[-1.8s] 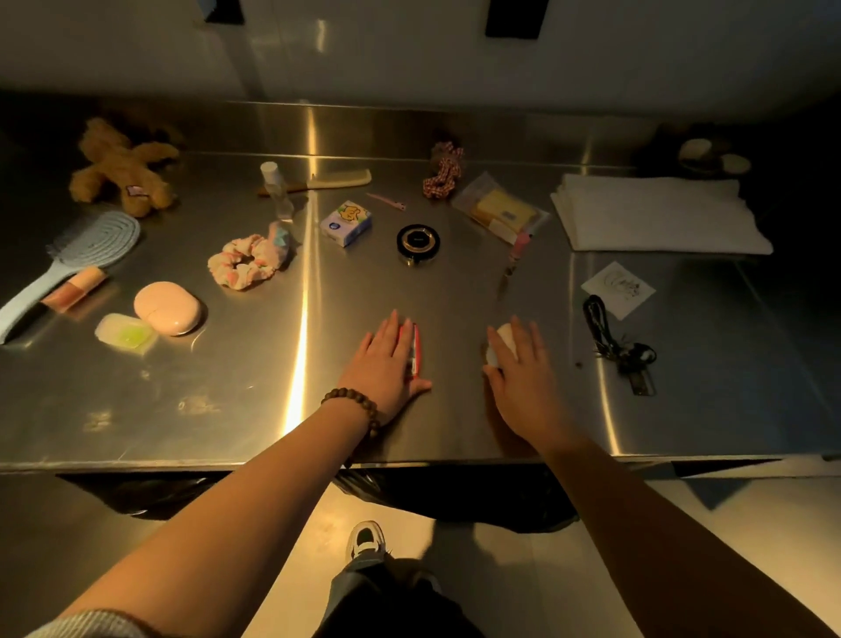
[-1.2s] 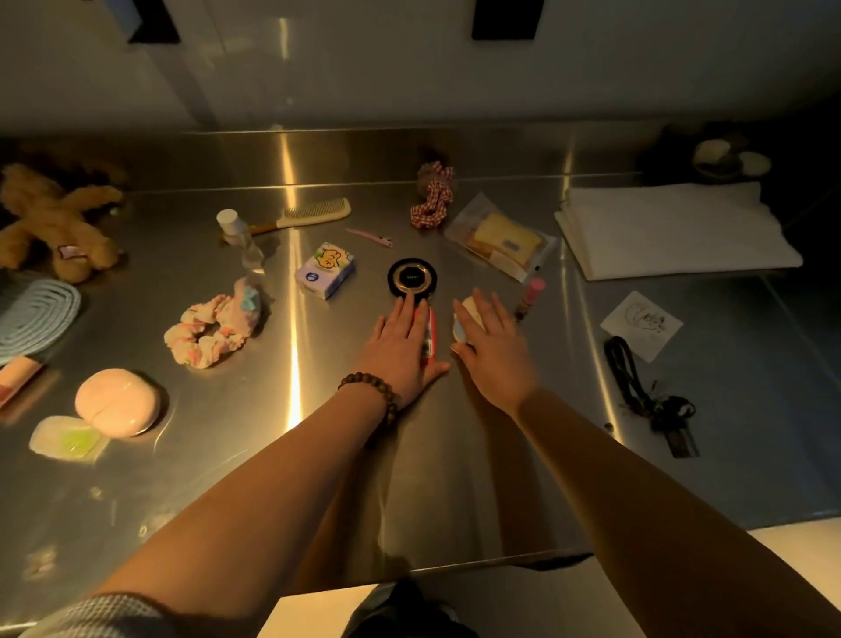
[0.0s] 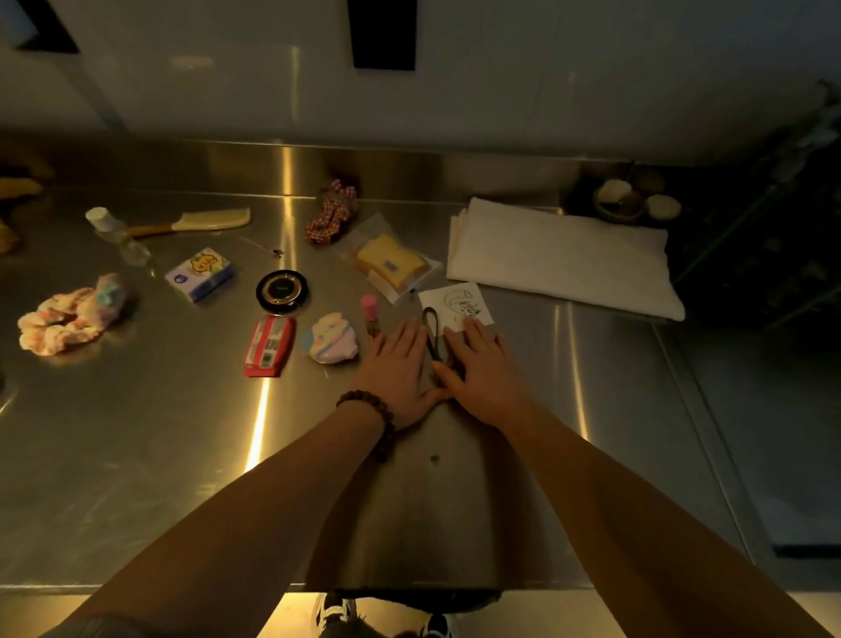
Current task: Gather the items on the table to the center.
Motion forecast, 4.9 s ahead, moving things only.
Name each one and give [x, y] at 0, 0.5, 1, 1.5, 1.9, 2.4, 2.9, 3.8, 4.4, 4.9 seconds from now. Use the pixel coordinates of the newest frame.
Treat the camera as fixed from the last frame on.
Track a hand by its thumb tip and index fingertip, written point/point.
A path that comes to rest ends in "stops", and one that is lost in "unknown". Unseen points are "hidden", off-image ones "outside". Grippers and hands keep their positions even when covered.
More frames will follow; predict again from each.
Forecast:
brown teddy bear: [11, 210] [11, 210] [11, 210] [11, 210] [11, 210] [11, 210] [11, 210] [3, 219] [40, 274] [99, 167]
pink oval case: outside outside outside outside [36, 340] [167, 289] stops
pale pink scrunchie: [68, 320] [68, 320] [68, 320] [51, 314] [148, 296] [238, 269] [194, 270] stops
small cartoon tissue pack: [200, 274] [200, 274] [200, 274] [200, 274] [221, 268] [316, 250] [324, 251] stops
black lanyard with keys: [436, 349] [432, 343] [448, 369] stops
left hand: [453, 384]/[423, 319] [380, 398]/[350, 347] [119, 436]/[73, 395] outside [48, 364]/[24, 309] [176, 312]/[164, 260] outside outside outside outside
right hand: [436, 360]/[449, 322] [414, 391]/[422, 368] [204, 424]/[202, 392] outside [98, 335]/[112, 302] [209, 307]/[215, 280] [12, 305]/[22, 276] outside [13, 312]/[22, 285] [49, 206]/[58, 173]

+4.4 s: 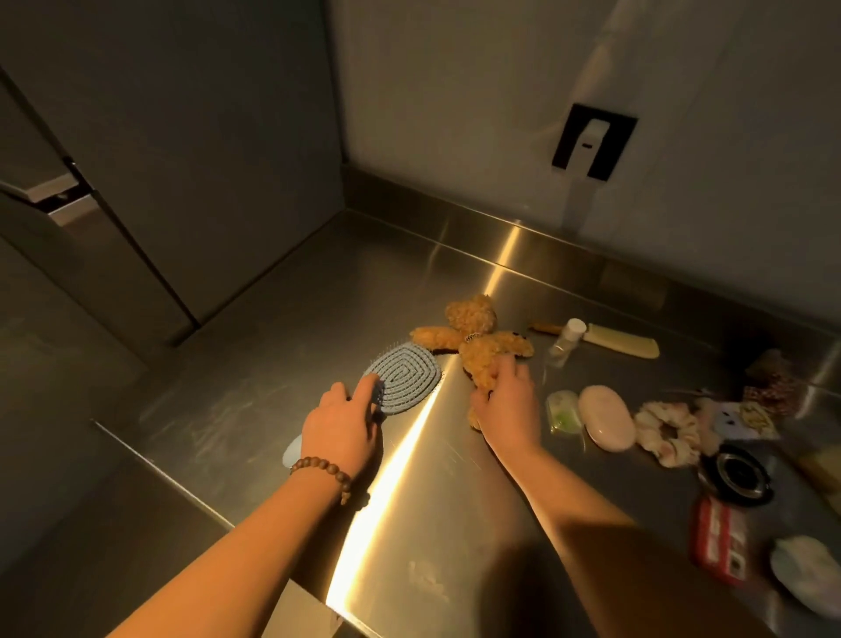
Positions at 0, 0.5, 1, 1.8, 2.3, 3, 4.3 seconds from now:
brown teddy bear: [480, 346] [683, 322] outside outside stops
light blue hairbrush: [374, 395] [522, 358] [716, 418] [723, 424] [705, 427] stops
cream comb with brown handle: [605, 338] [605, 338] [605, 338] [605, 338] [605, 338] [609, 336] [693, 367]
small clear bottle with white cap: [568, 342] [568, 342] [568, 342] [568, 342] [565, 344] [562, 346] [659, 389]
left hand: [375, 408]/[375, 378] [511, 382]/[518, 332] [709, 443]/[714, 402] [727, 460]/[722, 400] [655, 342]/[612, 269] [568, 360]/[557, 345] [649, 403]/[652, 371]
right hand: [479, 387]/[493, 366] [687, 373]/[706, 344] outside [756, 472]/[795, 439] [666, 367]/[685, 327] [582, 354]/[574, 324] [669, 387]/[668, 376]

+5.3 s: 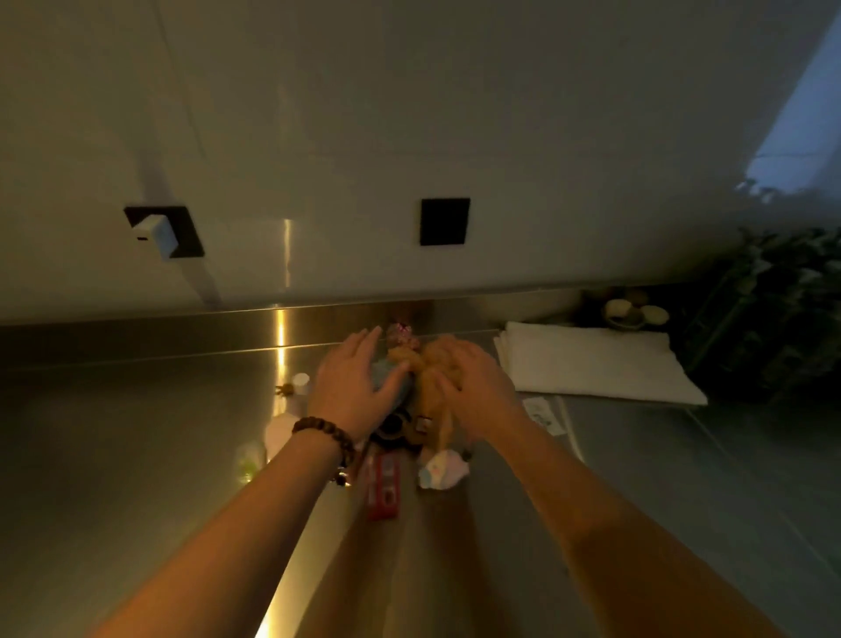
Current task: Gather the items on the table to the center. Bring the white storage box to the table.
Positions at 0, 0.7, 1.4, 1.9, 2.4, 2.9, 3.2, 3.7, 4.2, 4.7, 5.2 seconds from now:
white storage box: hidden outside outside outside outside outside outside outside outside [775, 493] [690, 455]
left hand: [404, 361]/[378, 323] [825, 477]/[750, 423] outside outside outside outside outside outside outside [791, 500]/[703, 428] [677, 445]/[609, 393]
right hand: [433, 365]/[438, 337] outside outside outside outside outside outside outside outside outside [801, 433]/[800, 381]

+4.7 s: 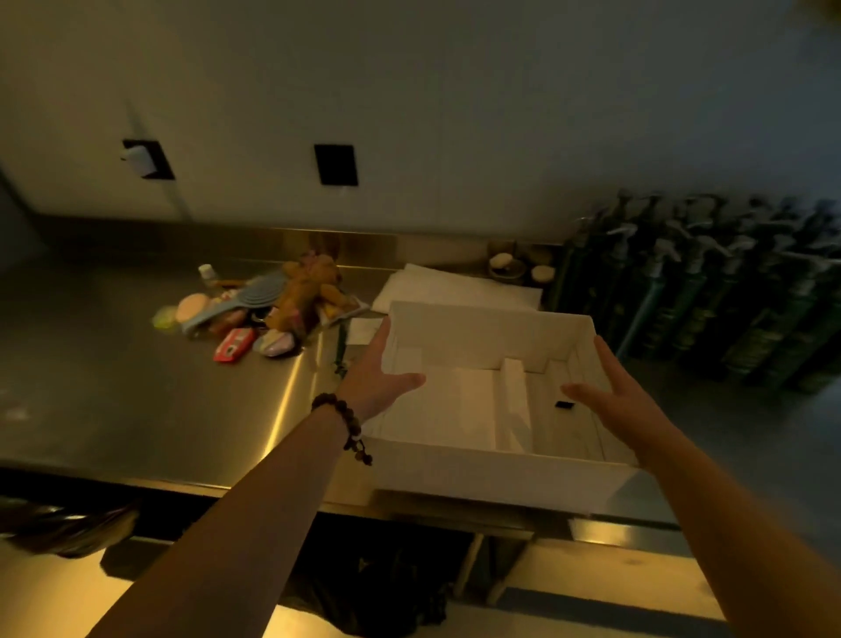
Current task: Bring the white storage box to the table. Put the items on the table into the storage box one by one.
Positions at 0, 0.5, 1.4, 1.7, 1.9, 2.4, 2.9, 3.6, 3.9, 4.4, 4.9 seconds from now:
red packet: [235, 345] [235, 345] [235, 345] [235, 345] [235, 345] [235, 345] [245, 344] [254, 317] [258, 305] [425, 283] [469, 337]
slim pink-capped bottle: [297, 322] [297, 322] [297, 322] [297, 322] [297, 322] [300, 322] [304, 322] [298, 319] [302, 278] [464, 257] [509, 280]
white storage box: [497, 401] [482, 377] [464, 351] [472, 353] stops
left hand: [426, 370]/[390, 313] [414, 342]/[385, 299] [392, 307]/[367, 278] [336, 305]/[314, 279] [282, 301]/[264, 276] [219, 310]/[214, 281] [250, 355]/[256, 309] [234, 349]/[249, 338] [252, 303]/[261, 288] [422, 285]/[429, 269] [471, 330]/[475, 326]
right hand: [559, 382]/[592, 330] [530, 354]/[562, 316] [492, 304]/[518, 270] [389, 296]/[408, 267] [322, 295]/[331, 265] [275, 320]/[288, 296] [290, 327]/[301, 320] [292, 323]/[289, 326] [299, 277]/[299, 282] [462, 256]/[460, 250] [501, 282]/[503, 275]

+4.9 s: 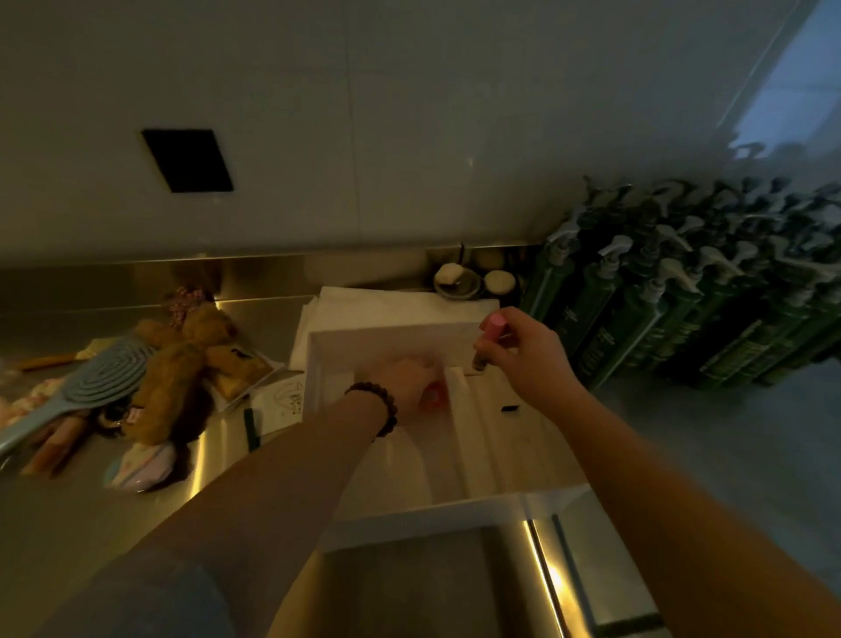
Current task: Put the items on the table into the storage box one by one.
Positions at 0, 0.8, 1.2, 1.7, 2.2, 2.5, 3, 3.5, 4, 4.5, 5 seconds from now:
red packet: [432, 395] [416, 396] [404, 396] stops
small pastel toy figure: [142, 466] [142, 466] [142, 466] [141, 464] [140, 463] [150, 465] [145, 400] [393, 390] [392, 421] [400, 431] [400, 431]
peach lip gloss tube: [55, 446] [55, 446] [55, 446] hidden hidden hidden [78, 390] [294, 327] [349, 339] [388, 332] [483, 377]
slim pink-capped bottle: [489, 338] [480, 366] [479, 369] stops
left hand: [437, 393]/[438, 381] [418, 396]/[417, 355] [396, 382]/[387, 335] [118, 431]/[98, 377] [42, 488]/[44, 427] [66, 447]/[78, 408] [93, 402]/[87, 379] [319, 338]/[306, 309] [365, 352]/[351, 325] [402, 355]/[395, 327] [420, 379]/[413, 331]
right hand: [477, 340]/[479, 330] [474, 371]/[474, 375] [448, 349]/[461, 317] [170, 425]/[178, 370] [92, 488]/[169, 425] [115, 486]/[167, 436] [98, 428]/[166, 360] [374, 415]/[402, 353] [393, 453]/[379, 397] [382, 328]/[395, 315] [476, 383]/[483, 376]

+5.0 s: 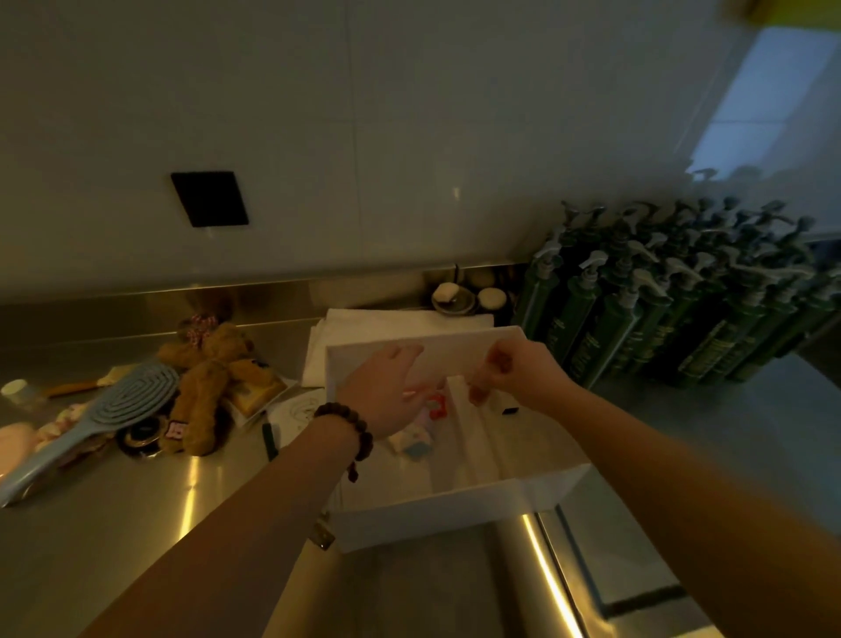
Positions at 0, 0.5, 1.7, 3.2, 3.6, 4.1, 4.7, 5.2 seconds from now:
brown teddy bear: [213, 381] [213, 381] [213, 381] [187, 298] [384, 332] [399, 419] [402, 443] [402, 443]
light blue hairbrush: [99, 418] [99, 418] [99, 419] [152, 353] [247, 304] [296, 347] [379, 343] [398, 351]
peach lip gloss tube: [486, 378] [488, 397] stops
left hand: [431, 383]/[421, 340] [418, 380]/[412, 344] [48, 456]/[16, 425] [84, 380]/[68, 364] [212, 338]/[191, 324] [295, 379]/[275, 367] [375, 378]/[355, 364] [368, 301]/[365, 293]
right hand: [480, 384]/[486, 377] [485, 379]/[486, 389] [157, 423]/[164, 410] [216, 311]/[212, 287] [411, 340]/[405, 317] [415, 428]/[403, 408] [401, 323]/[419, 316] [393, 310]/[393, 278]

